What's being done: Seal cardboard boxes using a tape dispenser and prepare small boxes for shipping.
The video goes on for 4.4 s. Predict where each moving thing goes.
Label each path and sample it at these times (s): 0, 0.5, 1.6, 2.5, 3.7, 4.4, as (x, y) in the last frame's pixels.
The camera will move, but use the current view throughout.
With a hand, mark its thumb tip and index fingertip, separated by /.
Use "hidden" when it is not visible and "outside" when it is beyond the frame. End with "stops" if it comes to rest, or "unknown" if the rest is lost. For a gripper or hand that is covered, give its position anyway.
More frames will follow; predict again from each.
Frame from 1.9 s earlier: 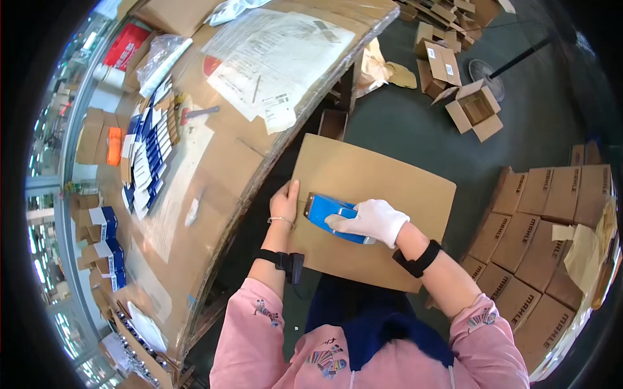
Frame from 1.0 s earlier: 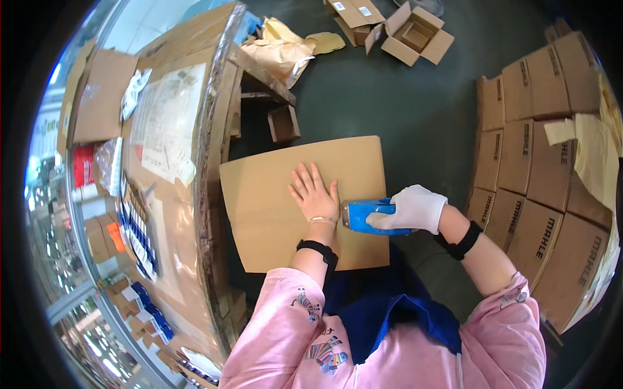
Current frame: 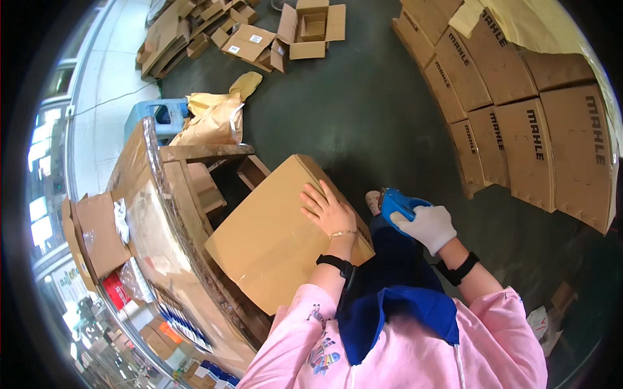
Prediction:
blue tape dispenser: (401, 209) (224, 263) hidden (185, 303) stops
large brown MAHLE cardboard box: (284, 233) (282, 231) (298, 221) (290, 235) (483, 243) hidden
left hand: (340, 202)/(317, 183) (247, 268)/(252, 263) (256, 235)/(270, 222) (198, 244)/(208, 246) (469, 155)/(465, 158) unknown
right hand: (399, 221)/(418, 223) (258, 275)/(282, 260) (263, 239)/(258, 214) (355, 216)/(354, 220) (491, 305)/(493, 293) (587, 300)/(589, 287)

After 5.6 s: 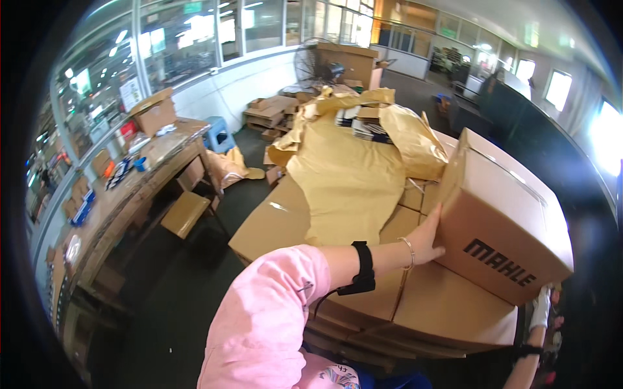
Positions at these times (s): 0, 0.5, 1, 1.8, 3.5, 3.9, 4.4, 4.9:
large brown MAHLE cardboard box: (498, 219) (485, 209) stops
left hand: (442, 249)/(437, 207) (244, 307)/(257, 291) (190, 297)/(196, 285) (178, 225)/(178, 224) (214, 137)/(212, 138) (217, 139)/(214, 142) (224, 135)/(221, 141) (226, 132)/(225, 137)
right hand: (547, 290)/(548, 285) (340, 335)/(343, 319) (216, 293)/(224, 292) (228, 201)/(235, 203) (271, 136)/(274, 141) (270, 122)/(272, 124) (276, 119)/(278, 123) (276, 119)/(276, 121)

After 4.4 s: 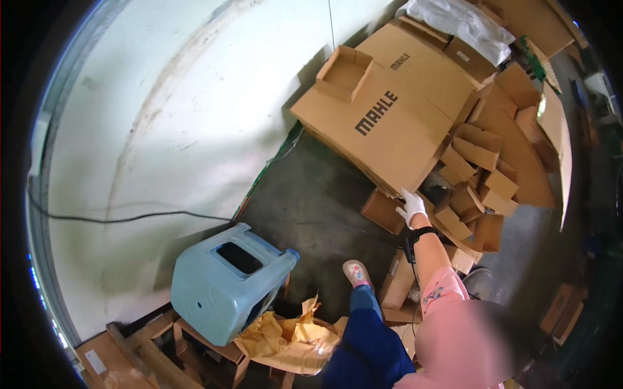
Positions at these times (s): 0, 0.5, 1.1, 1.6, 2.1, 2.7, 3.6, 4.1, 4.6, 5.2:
large brown MAHLE cardboard box: (389, 105) (381, 98) (418, 179) outside outside outside outside outside outside outside
left hand: outside outside (306, 381)/(292, 369) outside outside outside outside outside outside outside
right hand: (404, 189)/(405, 189) (399, 169)/(397, 170) (448, 282)/(461, 240) unknown

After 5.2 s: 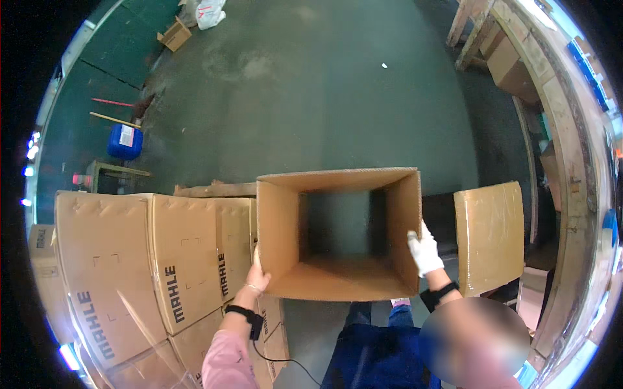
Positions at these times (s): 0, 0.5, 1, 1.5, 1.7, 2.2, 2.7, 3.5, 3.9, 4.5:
blue tape dispenser: (609, 225) (609, 225) (609, 225) (609, 225) (609, 225) (606, 229) (468, 215) (378, 242) stops
large brown MAHLE cardboard box: (339, 233) (341, 238) (338, 243) (345, 233) (356, 226) (343, 230) (346, 228) (339, 223) stops
left hand: (266, 274)/(259, 242) (347, 274)/(319, 239) (367, 259)/(326, 240) (333, 301)/(310, 282) (340, 260)/(309, 229) (350, 257)/(319, 232) (361, 252)/(328, 228) (343, 235)/(353, 236) (353, 238)/(359, 238) (347, 236)/(348, 235)
right hand: (413, 232)/(417, 216) (360, 254)/(365, 231) (382, 209)/(372, 191) (385, 246)/(377, 231) (387, 237)/(380, 229) (607, 223)/(612, 227) (479, 249)/(482, 234) (384, 248)/(394, 238) stops

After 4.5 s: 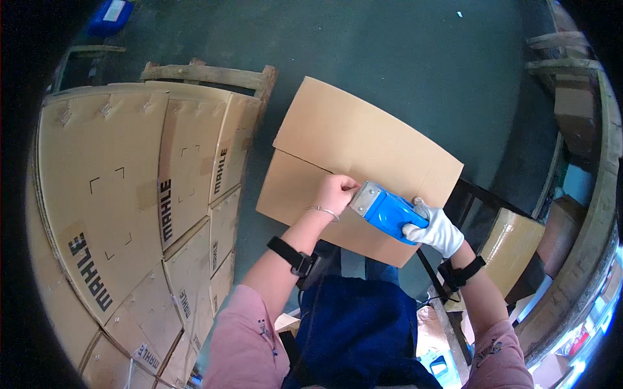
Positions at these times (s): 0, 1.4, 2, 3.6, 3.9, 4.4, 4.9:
blue tape dispenser: (389, 213) (364, 196) (383, 210) (472, 243) (428, 233) (424, 242) (309, 196)
large brown MAHLE cardboard box: (356, 172) (365, 175) (365, 173) hidden hidden (374, 179) (351, 182)
left hand: (359, 189)/(360, 189) (301, 140)/(286, 134) (333, 137)/(314, 106) unknown
right hand: (402, 232)/(416, 223) (373, 202)/(382, 201) (395, 226)/(409, 228) (453, 246)/(463, 263) (417, 235)/(429, 240) (400, 248)/(413, 257) (306, 218)/(307, 221)

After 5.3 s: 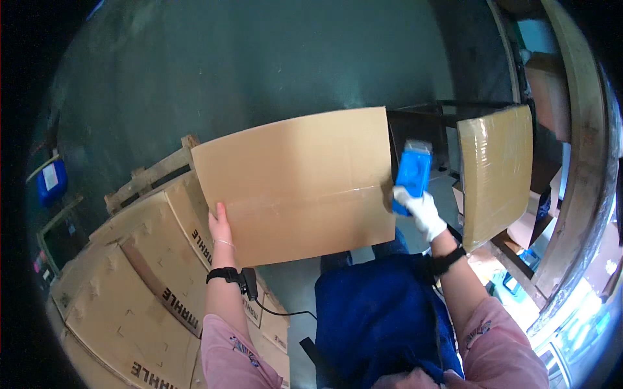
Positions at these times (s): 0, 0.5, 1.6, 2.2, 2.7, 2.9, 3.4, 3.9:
blue tape dispenser: (413, 175) (405, 175) (554, 327) (578, 289) (591, 279) (590, 284) stops
large brown MAHLE cardboard box: (300, 187) (286, 196) (597, 160) (547, 164) (555, 202) (566, 216) (598, 241) (598, 241)
left hand: (218, 201)/(219, 201) (176, 242)/(193, 226) unknown
right hand: (398, 190)/(396, 192) (393, 192)/(383, 188) (534, 338)/(543, 317) (571, 288)/(568, 294) (579, 292)/(577, 292) (583, 316)/(587, 313) unknown

